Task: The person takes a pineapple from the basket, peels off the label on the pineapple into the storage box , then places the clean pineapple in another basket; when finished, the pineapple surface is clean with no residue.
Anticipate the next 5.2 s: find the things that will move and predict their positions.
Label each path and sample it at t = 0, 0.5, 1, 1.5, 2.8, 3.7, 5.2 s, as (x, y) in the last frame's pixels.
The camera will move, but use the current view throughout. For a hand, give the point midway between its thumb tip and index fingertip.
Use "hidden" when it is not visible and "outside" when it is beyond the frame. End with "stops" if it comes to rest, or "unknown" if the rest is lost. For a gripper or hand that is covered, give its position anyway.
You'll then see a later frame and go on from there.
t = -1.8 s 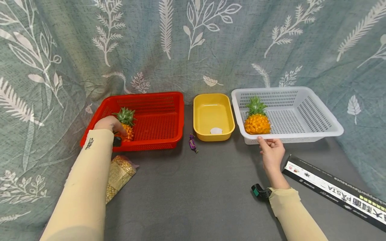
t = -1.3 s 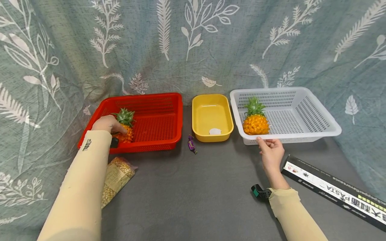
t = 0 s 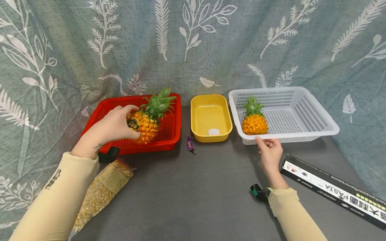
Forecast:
pineapple with orange body and green crown: (148, 122) (175, 146) (191, 176) (196, 179) (196, 182) (196, 182) (203, 168)
round black and gold sticker label: (133, 124) (158, 150) (175, 176) (182, 178) (182, 183) (182, 183) (192, 167)
left hand: (135, 122) (161, 147) (175, 173) (181, 175) (176, 177) (176, 178) (182, 164)
right hand: (251, 138) (251, 138) (250, 138) (250, 138) (250, 138) (231, 149) (209, 167)

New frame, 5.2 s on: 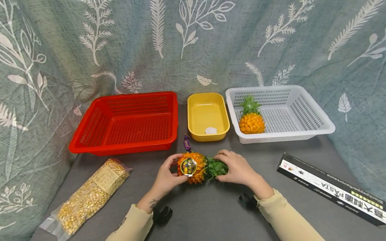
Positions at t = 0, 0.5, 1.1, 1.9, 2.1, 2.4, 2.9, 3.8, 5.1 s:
pineapple with orange body and green crown: (200, 168) (202, 161) (203, 160) (201, 163) (201, 163) (201, 164) (201, 164) (199, 166) (198, 162)
round black and gold sticker label: (189, 167) (192, 159) (192, 158) (193, 156) (193, 156) (193, 156) (193, 157) (191, 156) (199, 154)
left hand: (179, 164) (182, 157) stops
right hand: (207, 167) (209, 160) (211, 147) (192, 147) (191, 149) (191, 151) (190, 152) (186, 149) (194, 155)

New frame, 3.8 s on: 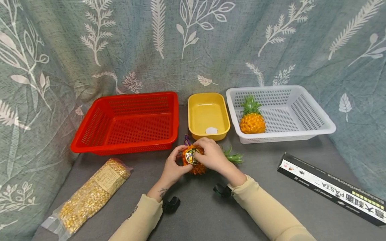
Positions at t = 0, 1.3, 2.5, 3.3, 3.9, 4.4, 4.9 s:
round black and gold sticker label: (191, 156) (200, 154) hidden (205, 131) stops
left hand: (183, 155) (183, 155) (183, 155) (183, 155) (183, 156) (183, 156) (169, 153)
right hand: (187, 149) (195, 155) (199, 106) (195, 112) (189, 130) (188, 159) (185, 160)

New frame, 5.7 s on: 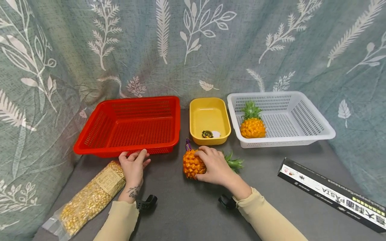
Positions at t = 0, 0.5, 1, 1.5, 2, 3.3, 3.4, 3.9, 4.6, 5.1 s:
pineapple with orange body and green crown: (198, 165) (195, 166) (196, 168) (195, 169) (204, 182) (208, 178) stops
right hand: (187, 164) (181, 162) (184, 166) (182, 169) (193, 186) (202, 167) (202, 167) (195, 173) (198, 177) (201, 179)

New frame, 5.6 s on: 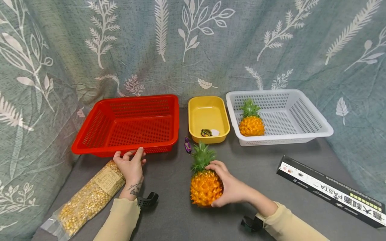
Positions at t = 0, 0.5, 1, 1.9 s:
pineapple with orange body and green crown: (205, 181) (208, 155) (240, 107) (285, 114)
right hand: (201, 184) (207, 162) (235, 115) (276, 116)

